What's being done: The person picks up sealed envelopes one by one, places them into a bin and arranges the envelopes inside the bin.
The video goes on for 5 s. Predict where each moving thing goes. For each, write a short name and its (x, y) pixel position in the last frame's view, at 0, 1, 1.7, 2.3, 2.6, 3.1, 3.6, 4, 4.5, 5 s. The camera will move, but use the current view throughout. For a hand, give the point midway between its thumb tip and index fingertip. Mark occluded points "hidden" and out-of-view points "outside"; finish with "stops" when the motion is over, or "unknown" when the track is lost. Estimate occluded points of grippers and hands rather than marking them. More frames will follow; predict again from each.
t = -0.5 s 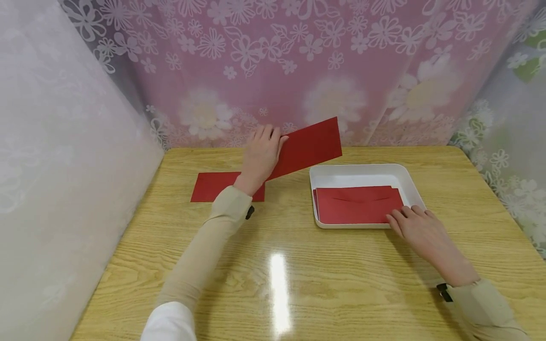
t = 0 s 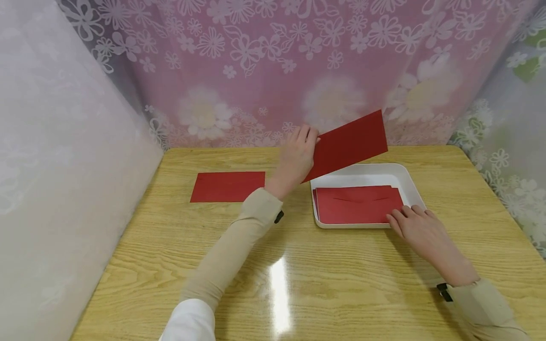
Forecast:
red envelope: (344, 146) (363, 201) (361, 205) stops
red envelope: (229, 187) (229, 187) (229, 187) (229, 187) (229, 187) (229, 187) (232, 187) (234, 190) (236, 186) (241, 176)
left hand: (324, 137) (355, 181) (341, 185) (297, 163) (266, 170) (232, 178) (230, 183) (230, 189) (230, 172) (238, 160)

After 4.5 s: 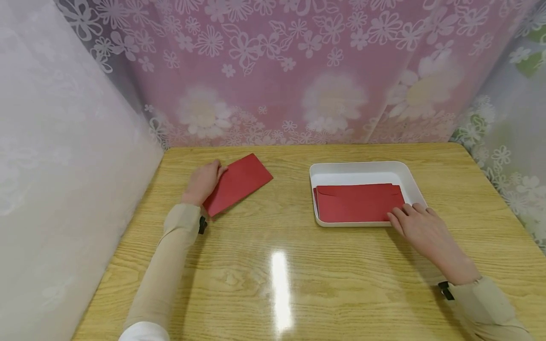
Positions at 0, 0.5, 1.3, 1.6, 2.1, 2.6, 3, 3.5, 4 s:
red envelope: (235, 185) (241, 176) (274, 160) (302, 158) (340, 159) (369, 166) (364, 189) (362, 202) (360, 205)
left hand: (230, 171) (238, 159) (270, 145) (296, 142) (334, 143) (361, 150) (363, 170) (356, 188) (353, 197)

